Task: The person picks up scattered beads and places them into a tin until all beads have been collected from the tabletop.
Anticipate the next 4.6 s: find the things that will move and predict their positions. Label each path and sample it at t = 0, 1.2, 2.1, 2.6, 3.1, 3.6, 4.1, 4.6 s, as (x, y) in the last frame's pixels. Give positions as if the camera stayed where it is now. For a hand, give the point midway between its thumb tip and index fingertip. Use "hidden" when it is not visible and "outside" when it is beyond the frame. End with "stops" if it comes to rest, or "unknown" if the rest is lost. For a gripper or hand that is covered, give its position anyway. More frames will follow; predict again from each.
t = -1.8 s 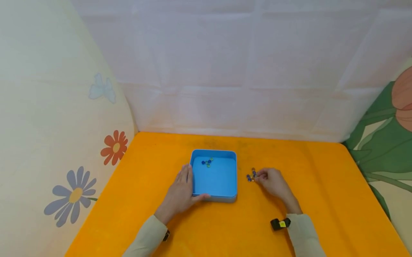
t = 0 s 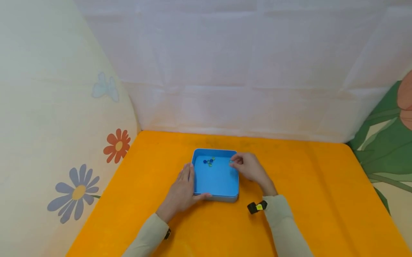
green glass bead: (231, 163) (217, 158) (213, 158) (215, 158) (211, 169) stops
right hand: (223, 163) (210, 157) (207, 156) (208, 155) (209, 154) (213, 153) (218, 152) (228, 156)

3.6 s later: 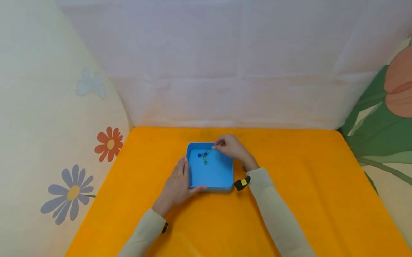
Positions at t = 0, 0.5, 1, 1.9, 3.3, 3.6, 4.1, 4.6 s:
right hand: (206, 147) (212, 146) (221, 149) (238, 163) (242, 173) stops

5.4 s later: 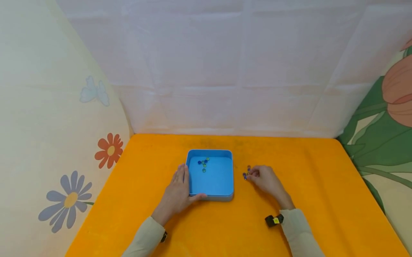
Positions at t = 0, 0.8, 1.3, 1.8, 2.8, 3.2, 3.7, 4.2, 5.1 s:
blue glass bead: (248, 176) (242, 171) (236, 168) (230, 165) (217, 159) (213, 158) (209, 157) stops
right hand: (241, 177) (234, 170) (227, 167) (222, 165) (209, 161) (206, 159) (203, 157) stops

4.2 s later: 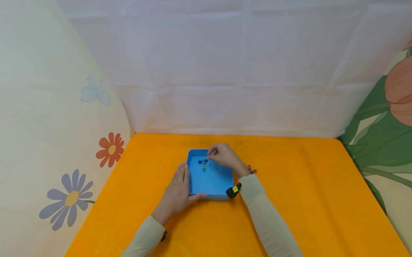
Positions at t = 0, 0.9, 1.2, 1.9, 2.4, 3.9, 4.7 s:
right hand: (200, 157) (200, 157) (201, 157) (214, 157) (231, 161) (248, 173) (248, 173)

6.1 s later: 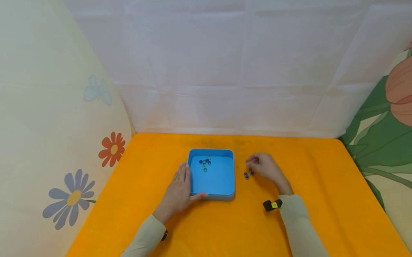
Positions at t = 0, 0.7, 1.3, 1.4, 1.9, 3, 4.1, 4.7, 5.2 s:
dark glass bead: (247, 163) (235, 159) (226, 157) (224, 156) (218, 155) (209, 157) hidden hidden hidden
right hand: (239, 164) (228, 159) (218, 157) (216, 156) (211, 155) (202, 157) (202, 157) (208, 155) (217, 155)

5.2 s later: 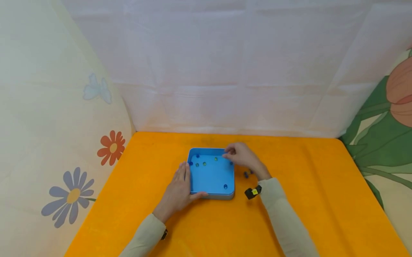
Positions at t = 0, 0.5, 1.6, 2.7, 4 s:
right hand: (216, 155) (227, 156) (244, 174) stops

